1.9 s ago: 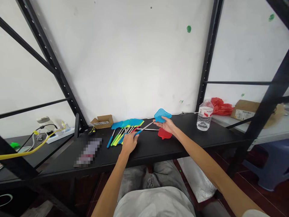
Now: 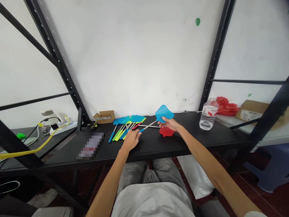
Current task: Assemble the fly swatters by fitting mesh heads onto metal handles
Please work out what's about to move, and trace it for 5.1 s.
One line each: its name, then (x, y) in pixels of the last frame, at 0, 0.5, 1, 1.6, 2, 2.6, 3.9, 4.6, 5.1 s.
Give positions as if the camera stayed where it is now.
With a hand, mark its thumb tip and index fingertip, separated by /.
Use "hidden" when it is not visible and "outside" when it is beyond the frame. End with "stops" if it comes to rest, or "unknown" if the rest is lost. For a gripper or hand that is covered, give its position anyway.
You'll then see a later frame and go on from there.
blue fly swatter: (153, 123) (152, 122) (145, 117) (126, 125) stops
metal handle with red grip: (146, 126) (146, 126) (146, 126) (149, 124) (150, 120) (148, 123) (152, 127) (146, 124) (148, 125)
left hand: (140, 133)/(141, 135) (140, 132)/(140, 135) (134, 128)/(135, 125) (126, 133)/(127, 128) (141, 127)/(141, 125) (138, 129)/(140, 126) (152, 129)/(149, 129) (146, 126)/(146, 125) (146, 127)/(146, 126)
right hand: (162, 117)/(159, 120) (161, 117)/(158, 121) (157, 123)/(157, 122) (162, 120)/(160, 123) (163, 118)/(162, 123) (162, 118)/(162, 124) (160, 120)/(165, 128) (158, 129)/(163, 124) (156, 129)/(162, 125)

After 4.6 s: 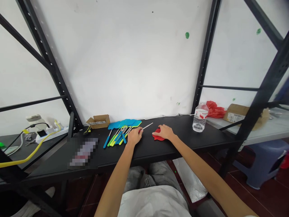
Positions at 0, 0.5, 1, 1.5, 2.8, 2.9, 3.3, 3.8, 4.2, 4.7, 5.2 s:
red mesh swatter head: (158, 135) (158, 135) (163, 128) (163, 129) (160, 123) (153, 117) (142, 122) (143, 117) (149, 111) (154, 113) (157, 116)
metal handle with red grip: (143, 128) (144, 129) (146, 130) (145, 130) (146, 128) (142, 125) (136, 128) (138, 127) (140, 125) (142, 127) (146, 128)
left hand: (142, 130)/(142, 129) (143, 131)/(143, 130) (143, 131)/(145, 130) (143, 131)/(145, 129) (142, 131)/(145, 126) (139, 131)/(141, 125) (136, 133)/(135, 131) (137, 131)/(137, 131) (139, 129)/(139, 126) (142, 130)/(143, 126) (144, 130)/(144, 129)
right hand: (154, 133)/(159, 128) (153, 133)/(159, 129) (162, 121)/(166, 123) (161, 122)/(165, 123) (161, 121)/(164, 116) (162, 121)/(164, 115) (162, 122)/(162, 118) (160, 123)/(159, 124) (160, 124)/(158, 125) (149, 120)/(147, 122) (150, 119)/(148, 122)

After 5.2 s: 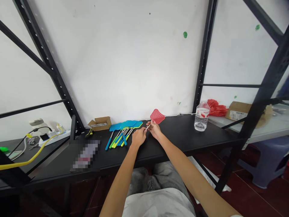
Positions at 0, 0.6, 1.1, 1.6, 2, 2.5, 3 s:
red mesh swatter head: (158, 116) (156, 116) (163, 108) (159, 103) (169, 96) (174, 96) (170, 94)
metal handle with red grip: (147, 128) (146, 136) (149, 137) (146, 138) (150, 137) (151, 141) (149, 143)
left hand: (146, 131)/(146, 130) (148, 132)/(149, 136) (150, 138)/(150, 143) (145, 138)/(148, 144) (144, 149)/(146, 157) (139, 161)/(141, 170) (139, 164)/(141, 170)
right hand: (151, 119)/(149, 122) (152, 118)/(151, 124) (158, 111)/(158, 114) (155, 105)/(155, 109) (166, 98)/(167, 102) (172, 97)/(173, 100) (169, 99)/(167, 101)

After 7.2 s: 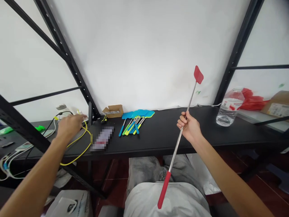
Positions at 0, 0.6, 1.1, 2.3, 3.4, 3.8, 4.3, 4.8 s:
red mesh swatter head: (199, 75) (200, 75) (201, 74) (200, 76) (191, 81) (215, 85) (219, 96) (214, 95)
metal handle with red grip: (176, 151) (174, 150) (173, 150) (174, 150) (164, 147) (154, 140) (150, 136) (151, 134)
yellow cable: (81, 154) (78, 147) (78, 147) (68, 146) stops
left hand: (83, 119)/(83, 116) (90, 130)/(93, 122) unknown
right hand: (186, 108)/(184, 114) (187, 108)/(183, 114) (186, 108)/(183, 114) (185, 110)/(183, 115) (174, 113)/(173, 118) (181, 110)/(179, 110) (196, 105)/(194, 107) (189, 105)/(186, 110)

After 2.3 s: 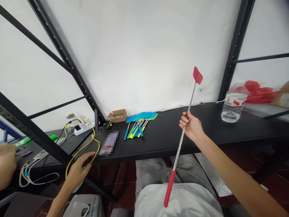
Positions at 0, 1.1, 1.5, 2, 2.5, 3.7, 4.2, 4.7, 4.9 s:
red mesh swatter head: (198, 75) (189, 81) (213, 83) (219, 94) (214, 93) (164, 50) (164, 52) (164, 56) (158, 78)
metal handle with red grip: (179, 151) (168, 148) (158, 142) (153, 138) (155, 136) (163, 112) (163, 114) (162, 115) (160, 120)
left hand: (89, 163)/(95, 153) (166, 161)/(165, 172) (148, 158)/(147, 164) (135, 152)/(135, 153) (142, 149)/(143, 150) (167, 117)/(168, 126) (165, 119)/(168, 128) (165, 121)/(168, 130) (163, 121)/(165, 130)
right hand: (187, 110)/(185, 115) (175, 114)/(175, 119) (182, 110)/(180, 110) (197, 103)/(196, 106) (190, 105)/(187, 110) (163, 88)/(161, 96) (162, 91)/(160, 99) (162, 95)/(160, 102) (160, 106)/(158, 113)

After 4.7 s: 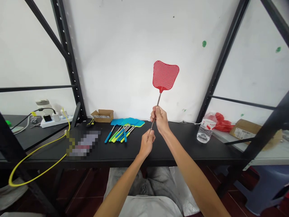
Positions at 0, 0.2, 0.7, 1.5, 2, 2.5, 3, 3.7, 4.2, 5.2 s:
red mesh swatter head: (165, 76) (156, 91) (158, 96) (161, 103) (155, 113) (162, 117) (173, 111) (167, 113) (159, 112) (171, 112)
metal handle with red grip: (152, 125) (149, 128) (150, 130) (151, 131) (149, 135) (157, 141) (167, 140) (159, 144) (155, 147) (165, 140)
left hand: (153, 131)/(153, 139) (151, 131)/(151, 139) (152, 133)/(152, 141) (151, 134)/(156, 136) (150, 133)/(155, 136) (162, 137)/(161, 144) (167, 147)/(167, 157) (161, 146)/(158, 155) (156, 149)/(157, 159) (164, 146)/(162, 150)
right hand: (156, 106)/(153, 112) (152, 116)/(149, 122) (151, 122)/(148, 127) (161, 102)/(159, 102) (156, 112)/(153, 113) (160, 122)/(160, 128) (173, 117)/(173, 126) (165, 115)/(165, 129) (159, 115)/(160, 129) (166, 127)/(164, 129)

